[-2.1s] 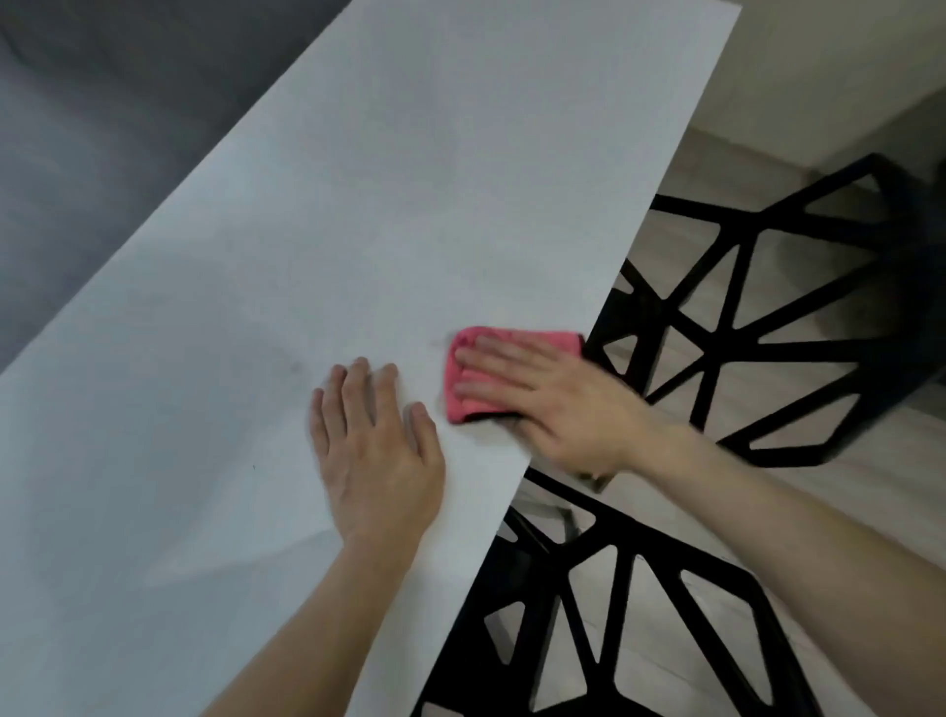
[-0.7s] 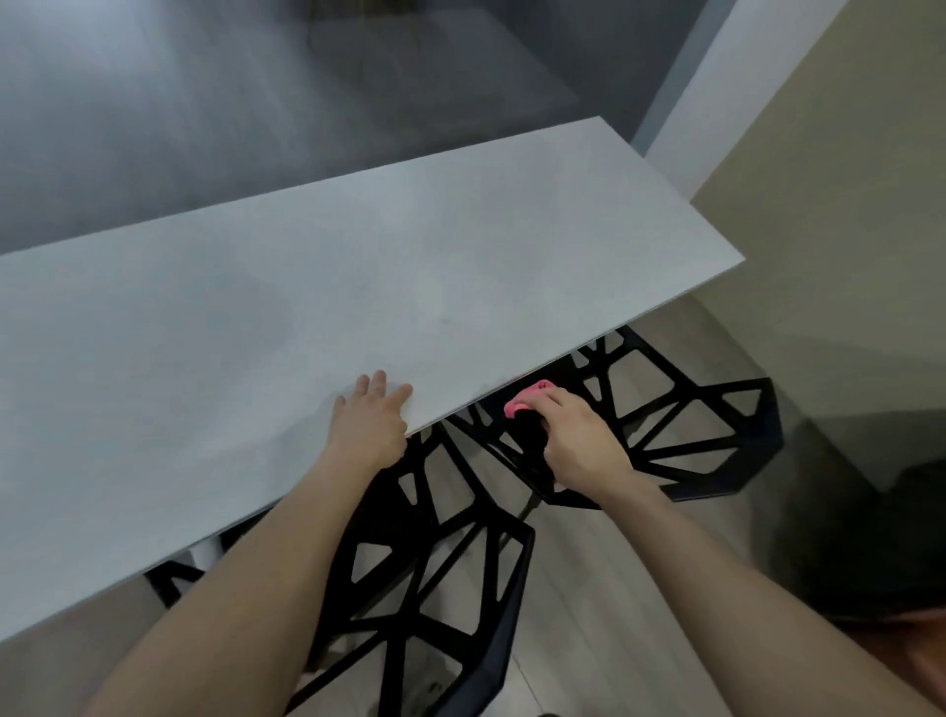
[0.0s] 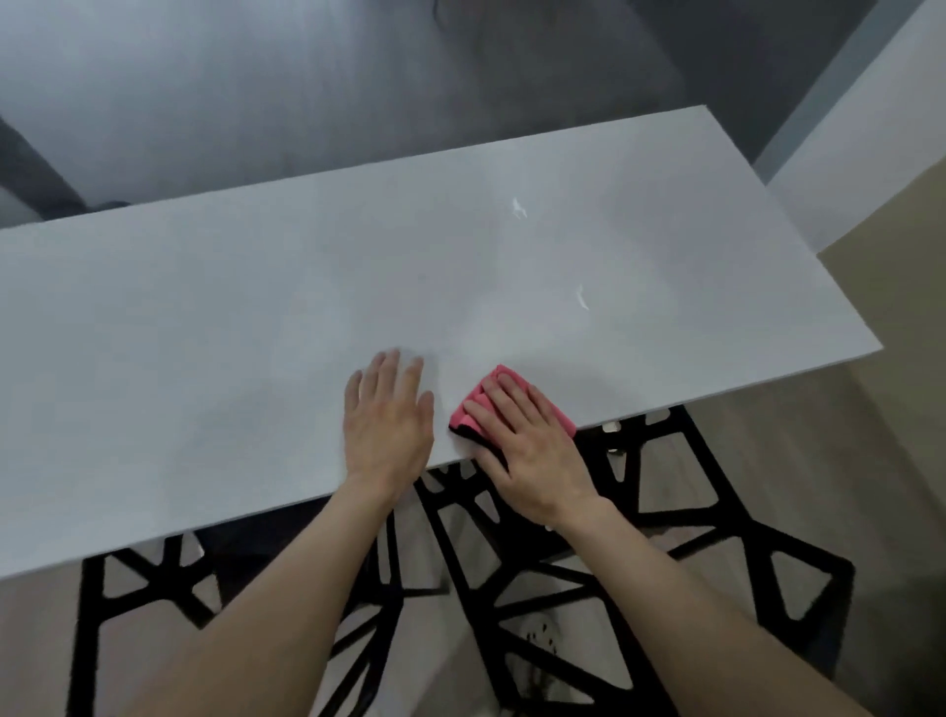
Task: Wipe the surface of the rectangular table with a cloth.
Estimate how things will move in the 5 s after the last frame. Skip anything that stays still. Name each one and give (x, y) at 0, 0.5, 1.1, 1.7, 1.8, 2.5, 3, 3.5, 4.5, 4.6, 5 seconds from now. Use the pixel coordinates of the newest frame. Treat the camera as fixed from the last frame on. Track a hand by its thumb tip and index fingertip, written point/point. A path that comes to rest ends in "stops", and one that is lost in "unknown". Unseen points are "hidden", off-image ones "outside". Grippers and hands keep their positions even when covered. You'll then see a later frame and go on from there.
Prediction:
pink cloth with black trim: (508, 412) (582, 374) (570, 376) (502, 381) (491, 377) (646, 353) (636, 325) (571, 301) (484, 307) (571, 256) (479, 288)
left hand: (423, 391)/(415, 359) (427, 386)/(416, 351) (428, 385)/(416, 350) (427, 385)/(417, 350) (428, 385)/(417, 349) (426, 385)/(416, 350) (425, 385)/(415, 350) (422, 387)/(407, 352) (419, 391)/(380, 355) stops
right hand: (477, 441)/(475, 395) (545, 385)/(555, 343) (527, 373)/(548, 338) (460, 386)/(475, 347) (453, 394)/(459, 350) (608, 355)/(621, 318) (602, 329)/(602, 301) (542, 318)/(530, 287) (477, 330)/(446, 312) (544, 264)/(535, 238) (463, 309)/(438, 294)

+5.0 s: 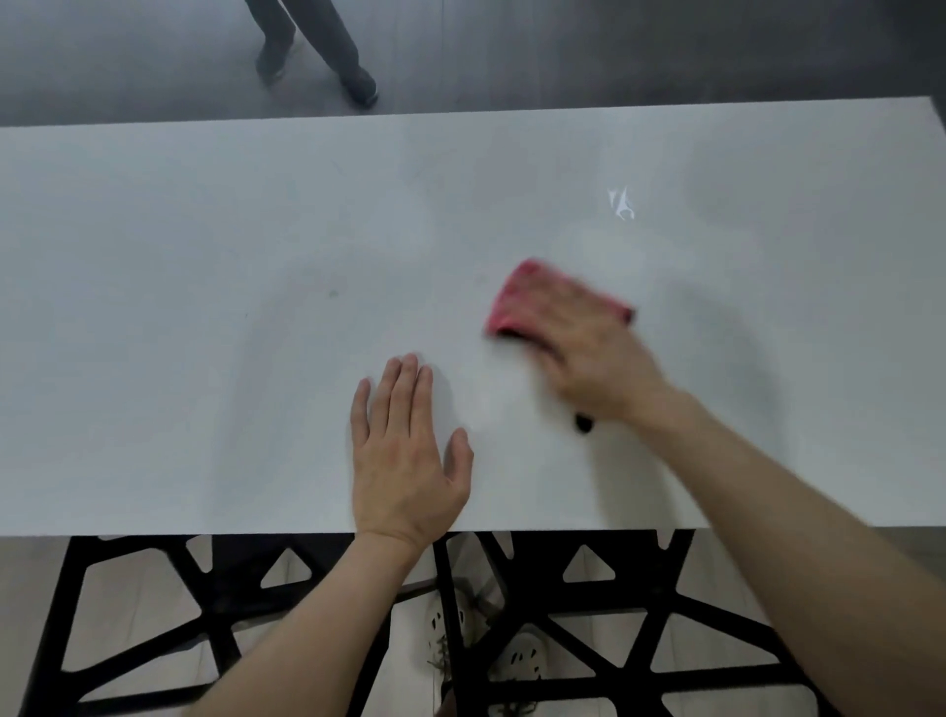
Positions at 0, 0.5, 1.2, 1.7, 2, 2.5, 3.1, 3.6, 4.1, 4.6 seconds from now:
pink cloth with black trim: (553, 309) (546, 307) (531, 300) (525, 238) (735, 217) (735, 206) (665, 152) (703, 146) (704, 142) (679, 217)
left hand: (450, 423)/(413, 366) (452, 424)/(412, 366) (455, 297)/(451, 267) (463, 294)/(452, 248) stops
right hand: (527, 332)/(499, 306) (521, 333)/(501, 288) (489, 319)/(483, 277) (476, 247)/(485, 212) (695, 190)/(724, 170) (695, 179)/(733, 160) (622, 132)/(651, 109) (662, 126)/(691, 105) (662, 128)/(685, 101) (642, 234)/(644, 189)

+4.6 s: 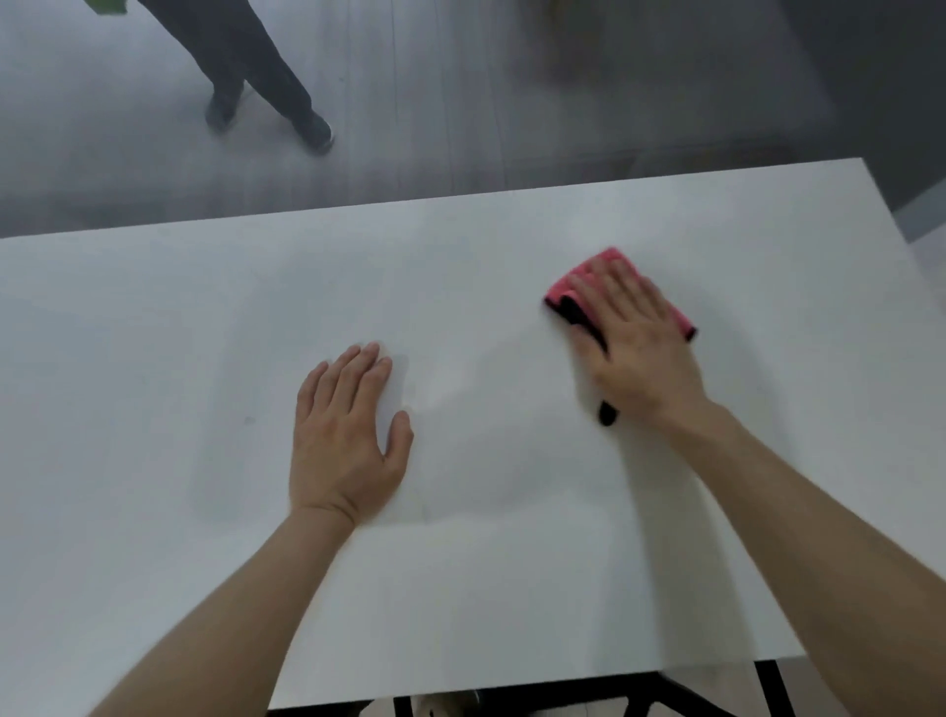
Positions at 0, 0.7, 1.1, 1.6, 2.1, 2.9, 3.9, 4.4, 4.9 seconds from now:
pink cloth with black trim: (616, 306) (766, 557) (670, 590) (732, 607) outside (855, 509) (842, 408) (844, 318) (753, 301)
left hand: (398, 404)/(381, 356) (461, 514)/(459, 464) (551, 623)/(534, 522) (580, 628)/(528, 516) (729, 611)/(663, 452) (749, 624)/(674, 442) (740, 602)/(661, 464) (665, 479)/(629, 325) (658, 471)/(626, 317)
right hand: (580, 326)/(579, 276) (712, 559)/(732, 494) (633, 613)/(628, 544) (678, 635)/(681, 559) (912, 556)/(943, 500) (814, 534)/(798, 463) (806, 430)/(766, 393) (809, 338)/(784, 297) (734, 330)/(707, 283)

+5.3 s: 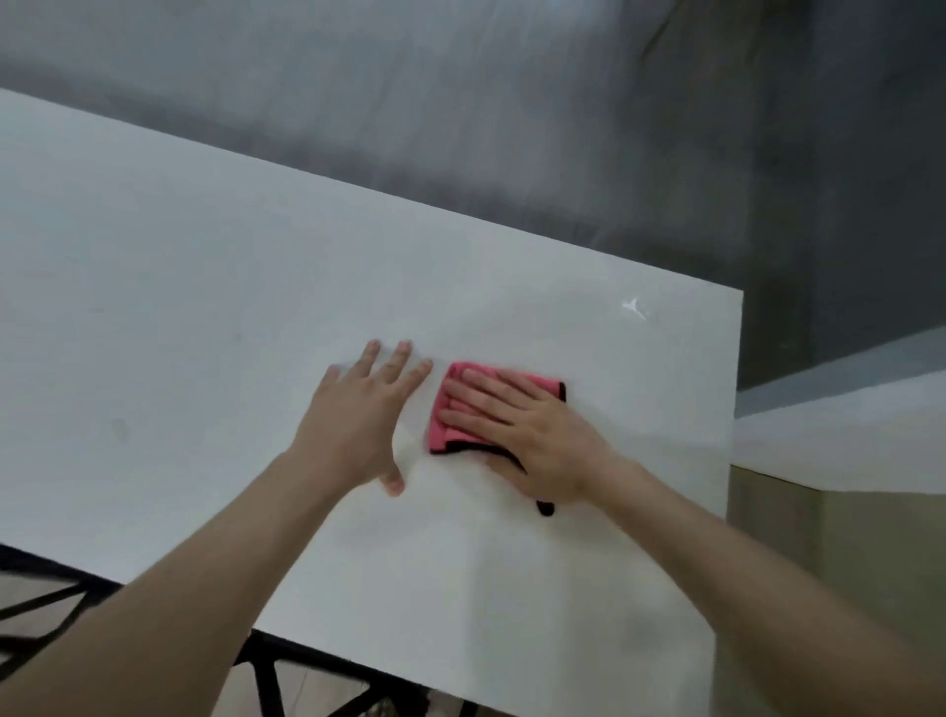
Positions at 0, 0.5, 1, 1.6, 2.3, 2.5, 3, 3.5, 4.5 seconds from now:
pink cloth with black trim: (492, 409) (499, 444) (507, 460) (583, 491) (599, 437) (577, 522) (596, 416) (585, 304) (537, 283)
left hand: (410, 492)/(432, 343) (406, 487)/(429, 343) (422, 509)/(414, 424) (488, 643)/(451, 493) (484, 648)/(448, 481) (491, 630)/(448, 483) (567, 495)/(521, 368) (553, 495)/(515, 362) (550, 492)/(516, 360)
right hand: (479, 439)/(447, 395) (488, 480)/(450, 442) (491, 501)/(459, 454) (569, 529)/(530, 498) (563, 464)/(552, 413) (574, 563)/(530, 530) (597, 451)/(557, 424) (570, 332)/(546, 292) (517, 314)/(498, 274)

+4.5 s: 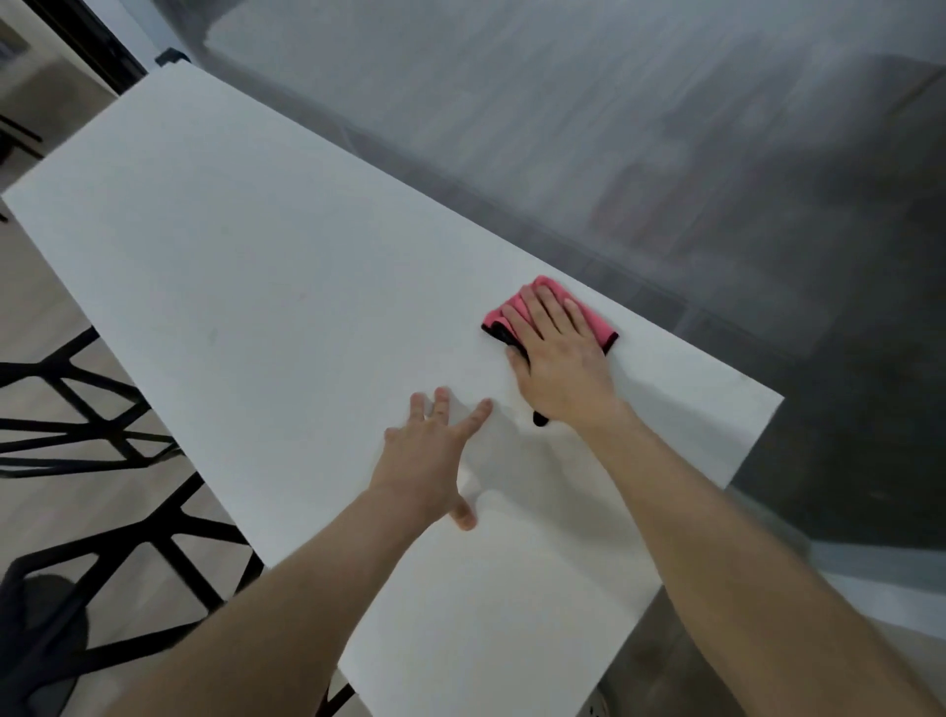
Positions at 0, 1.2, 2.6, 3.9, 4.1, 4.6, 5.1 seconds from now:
pink cloth with black trim: (548, 322) (724, 425) (735, 431) (637, 572) (685, 482) (613, 622) (632, 588)
left hand: (476, 518)/(492, 384) (480, 525)/(496, 387) (561, 591)/(648, 441) (551, 591)/(651, 441) stops
right hand: (515, 344)/(515, 303) (680, 438)/(689, 385) (715, 437)/(790, 421) (621, 574)/(701, 561) (675, 480)/(748, 469) (598, 631)/(670, 596) (613, 585)/(692, 566)

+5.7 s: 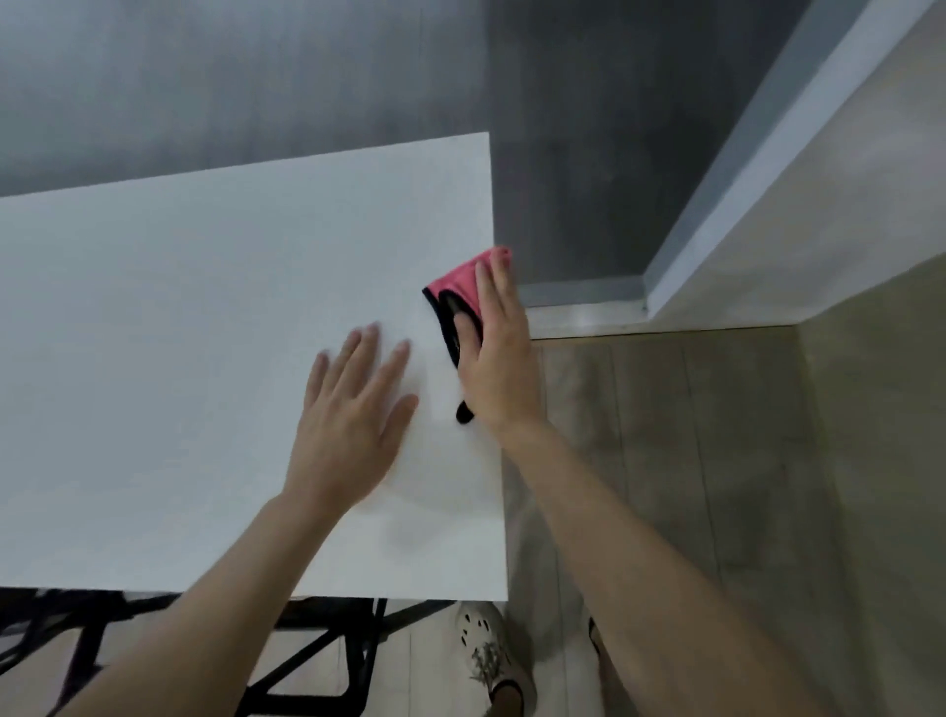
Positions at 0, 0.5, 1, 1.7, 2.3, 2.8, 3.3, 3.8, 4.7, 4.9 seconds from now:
pink cloth with black trim: (469, 296) (460, 205) (468, 340) (470, 496) (497, 615) (499, 654) (400, 622) (341, 602) (343, 591) (234, 593)
left hand: (408, 390)/(396, 338) (399, 392)/(395, 340) (399, 392)/(394, 340) (394, 389)/(402, 362) (392, 406)/(404, 397) (310, 507)/(339, 458) (273, 513)/(304, 464) (272, 513)/(300, 466) (249, 509)/(284, 492) (181, 522)/(216, 522)
right hand: (463, 309)/(490, 258) (459, 210)/(489, 165) (453, 351)/(494, 284) (460, 499)/(498, 431) (498, 641)/(519, 577) (489, 674)/(532, 622) (373, 617)/(439, 602) (322, 593)/(379, 599) (318, 580)/(376, 593) (212, 579)/(266, 582)

